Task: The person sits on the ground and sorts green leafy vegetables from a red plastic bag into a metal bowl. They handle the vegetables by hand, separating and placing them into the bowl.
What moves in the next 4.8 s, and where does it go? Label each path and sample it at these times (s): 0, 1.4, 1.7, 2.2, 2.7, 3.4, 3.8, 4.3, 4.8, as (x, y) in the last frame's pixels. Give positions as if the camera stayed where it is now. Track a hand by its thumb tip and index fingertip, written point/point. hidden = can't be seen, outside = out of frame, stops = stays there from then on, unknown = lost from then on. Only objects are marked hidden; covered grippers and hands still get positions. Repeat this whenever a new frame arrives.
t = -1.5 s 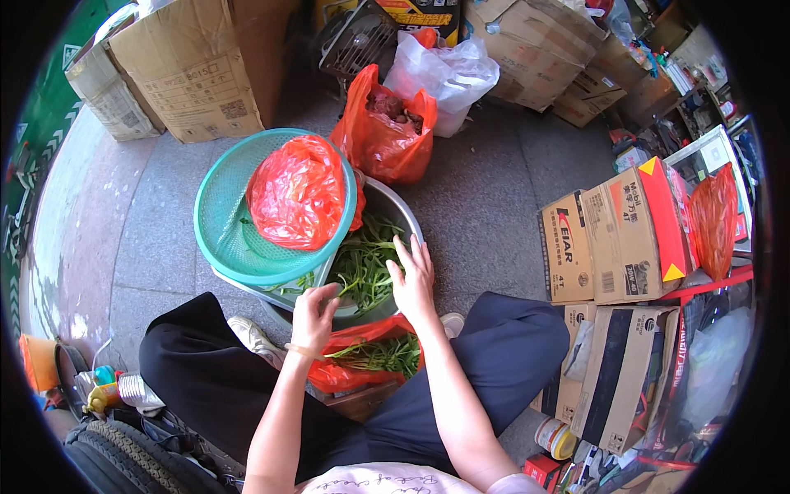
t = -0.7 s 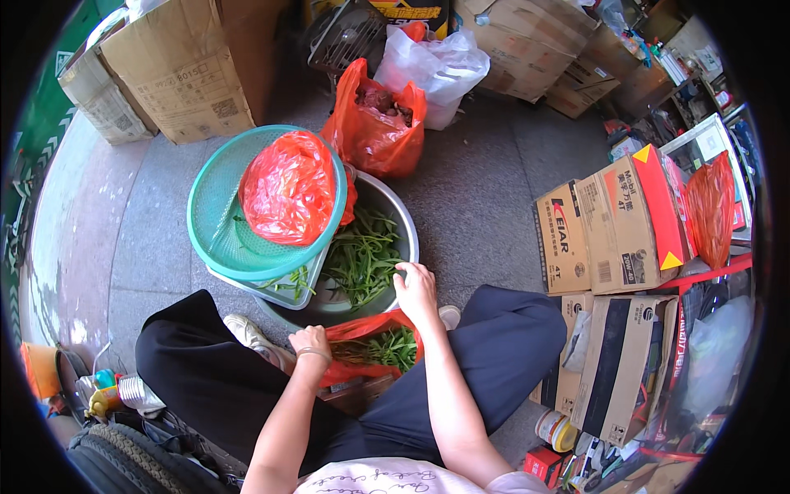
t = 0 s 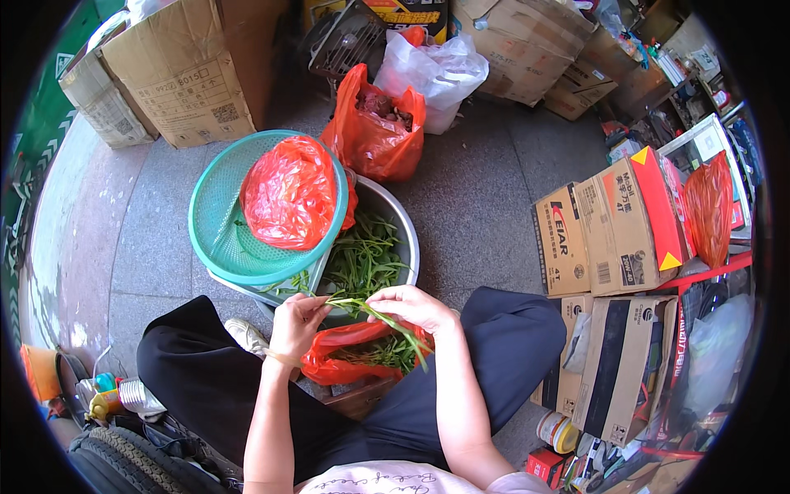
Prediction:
green vegetable stem: (377, 314) (361, 274) (352, 290) (344, 310) (342, 311) (338, 328) (345, 312) (341, 290) hidden
left hand: (330, 310)/(326, 301) (321, 305)/(316, 305) (328, 307)/(324, 308) (328, 308)/(324, 303) (325, 312)/(323, 306) (322, 333)/(319, 330) (326, 318)/(333, 311) (322, 306)/(320, 300) (358, 364)/(353, 352)
right hand: (375, 304)/(366, 306) (415, 252)/(416, 241) (366, 277)/(366, 268) (347, 302)/(346, 301) (350, 293)/(353, 293) (313, 282)/(315, 277) (357, 300)/(360, 298) (356, 293)/(356, 293) (385, 268)/(386, 263)

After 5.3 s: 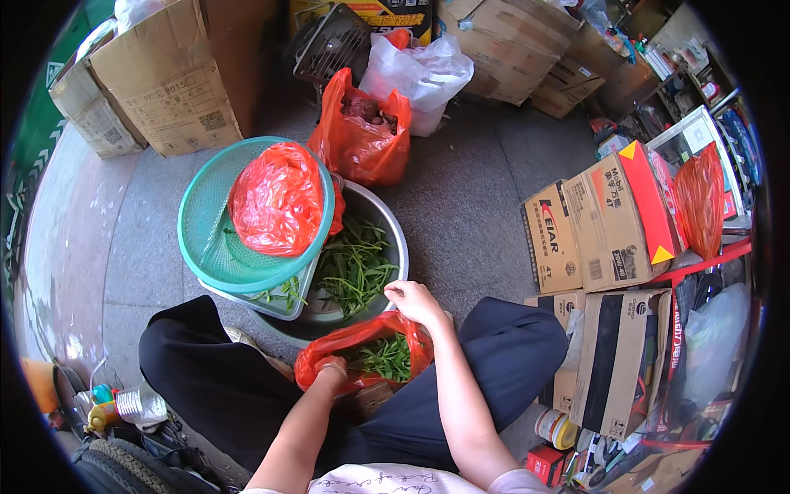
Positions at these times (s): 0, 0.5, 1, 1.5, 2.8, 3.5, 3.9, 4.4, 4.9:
green vegetable stem: hidden (377, 336) (356, 306) (345, 291) hidden hidden hidden hidden hidden
bunch of leafy green stems: hidden hidden hidden hidden hidden (340, 322) (344, 321) (371, 306) (389, 302)
left hand: (343, 369)/(338, 365) (337, 347)/(336, 349) (311, 308)/(314, 322) (321, 302)/(317, 290) (369, 369)/(368, 360) (333, 306)/(332, 317) (331, 302)/(333, 309) (354, 341)/(359, 342) (347, 332)/(347, 332)
right hand: (387, 293)/(388, 291) (377, 288)/(370, 292) (365, 300)/(357, 306) (362, 285)/(358, 279) (387, 267)/(380, 266) (376, 305)/(376, 317) (350, 340)/(358, 336) (374, 310)/(372, 313) (396, 296)/(389, 295)

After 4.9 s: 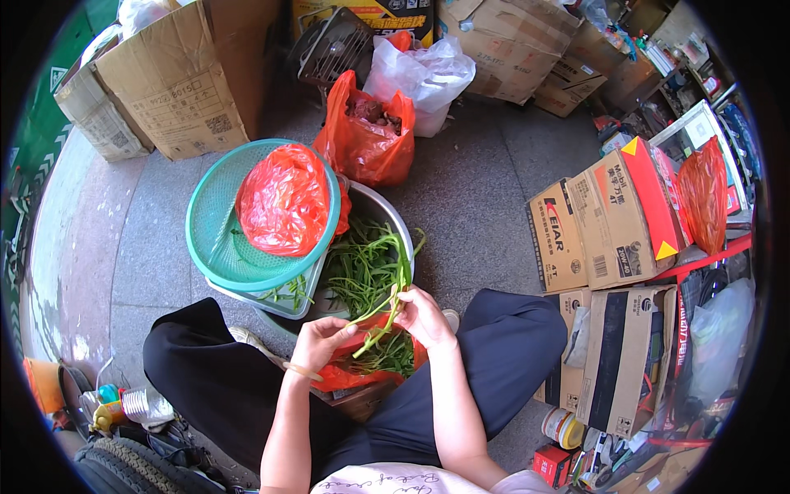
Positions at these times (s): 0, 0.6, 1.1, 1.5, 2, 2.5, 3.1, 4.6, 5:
bunch of leafy green stems: (394, 300) (412, 283) (379, 298) (365, 278) (380, 251) (370, 276) (350, 279) (336, 289) (325, 284)
left hand: (353, 329)/(353, 330) (330, 308)/(336, 308) (346, 314)/(349, 315) (343, 310)/(349, 317) (338, 302)/(324, 288) (343, 326)/(342, 322) (311, 321)/(312, 311) (300, 309)/(295, 306) (298, 308)/(293, 308)
right hand: (401, 293)/(394, 293) (417, 286)/(409, 282) (373, 296)/(365, 297) (365, 295)/(366, 289) (375, 264)/(366, 265) (370, 258)/(358, 261) (388, 255)/(389, 246) (369, 285)/(367, 280) (384, 260)/(384, 250)

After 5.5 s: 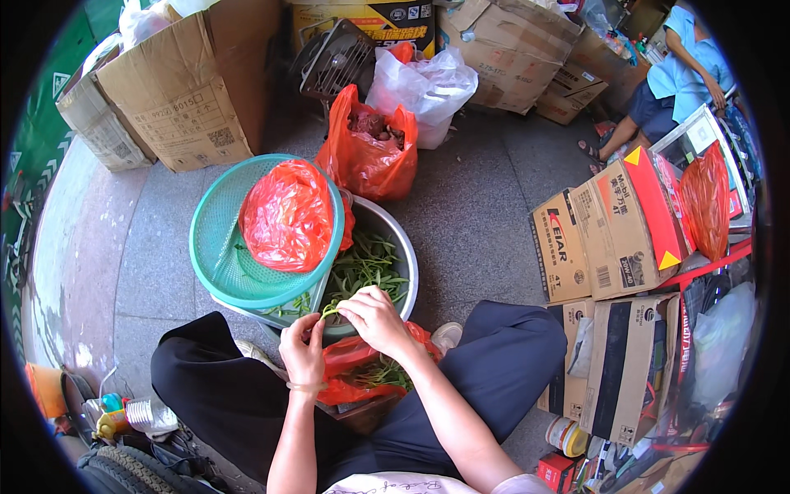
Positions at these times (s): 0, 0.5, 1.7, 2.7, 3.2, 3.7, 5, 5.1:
bunch of leafy green stems: (330, 310) (343, 297) hidden hidden hidden hidden hidden hidden
bunch of leafy green stems: hidden hidden (379, 372) (381, 331) (367, 319) (353, 312) (345, 304) (346, 304)
left hand: (320, 324)/(316, 320) (293, 316)/(296, 315) (358, 378)/(367, 365) (331, 354)/(333, 345) (334, 350)/(335, 342) (326, 333)/(323, 325) (331, 306)/(332, 305) (331, 307)/(332, 306)
right hand: (344, 313)/(343, 305) (355, 301)/(351, 294) (378, 368)/(380, 361) (399, 328)/(397, 320) (386, 302)/(385, 291) (379, 310)/(376, 302) (373, 301)/(370, 293) (372, 300)/(370, 293)

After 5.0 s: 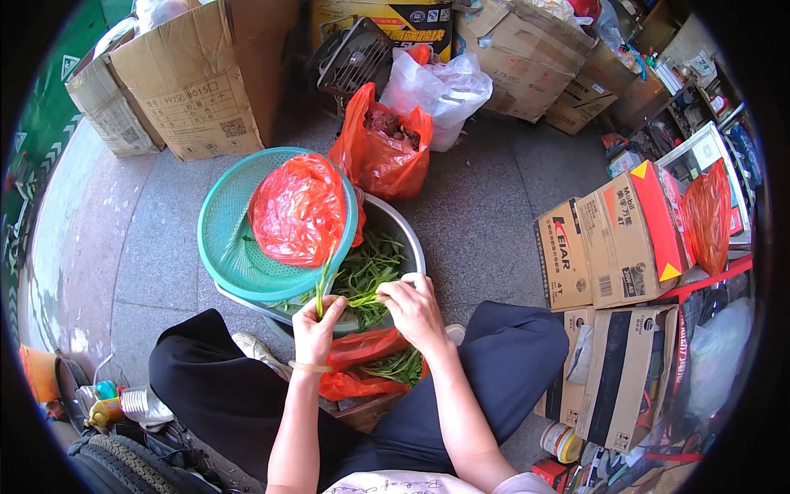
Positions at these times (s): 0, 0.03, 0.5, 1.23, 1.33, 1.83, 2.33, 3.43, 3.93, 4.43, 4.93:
bunch of leafy green stems: (355, 300) (356, 300) (317, 304) (355, 299) (353, 297) (370, 292) (379, 290) (386, 276) hidden hidden hidden
left hand: (341, 301)/(342, 301) (342, 302)/(342, 302) (335, 304)/(334, 310) (363, 326)/(357, 296) (360, 325)/(354, 296) (362, 320)/(353, 303) (363, 327)/(361, 321) (311, 311)/(313, 309) (320, 306)/(321, 307) (350, 375)/(350, 371) (353, 371)/(351, 368)
right hand: (384, 299)/(382, 290) (383, 298)/(382, 290) (404, 274)/(404, 267) (364, 303)/(363, 295) (362, 306)/(362, 296) (378, 297)/(373, 289) (386, 291)/(380, 281) (383, 288)/(386, 286) (375, 376)/(376, 368) (393, 369)/(388, 361) (400, 357)/(393, 355)

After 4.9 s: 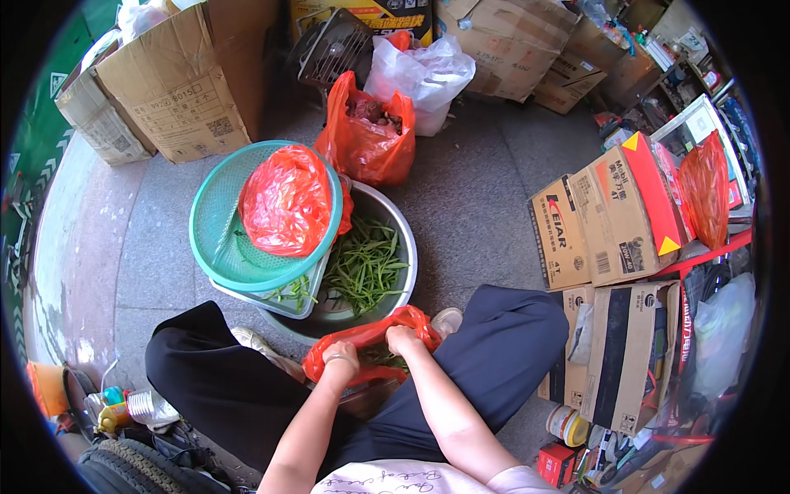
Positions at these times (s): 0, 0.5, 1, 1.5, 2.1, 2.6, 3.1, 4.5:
bunch of leafy green stems: (377, 354) (362, 340) (370, 309) (377, 295) (406, 297) (392, 298) (378, 297) (344, 276)
left hand: (350, 360)/(348, 357) (317, 328)/(317, 323) (304, 313)/(302, 311) (318, 311)/(316, 312) (347, 300)/(335, 290) (331, 306)/(335, 306) (322, 300)/(323, 300) (301, 296)/(300, 298)
right hand: (397, 344)/(391, 342) (368, 336)/(366, 339) (382, 308)/(377, 308) (393, 294)/(388, 291) (431, 300)/(428, 295) (414, 297)/(409, 300) (398, 296)/(392, 299) (371, 252)/(376, 242)

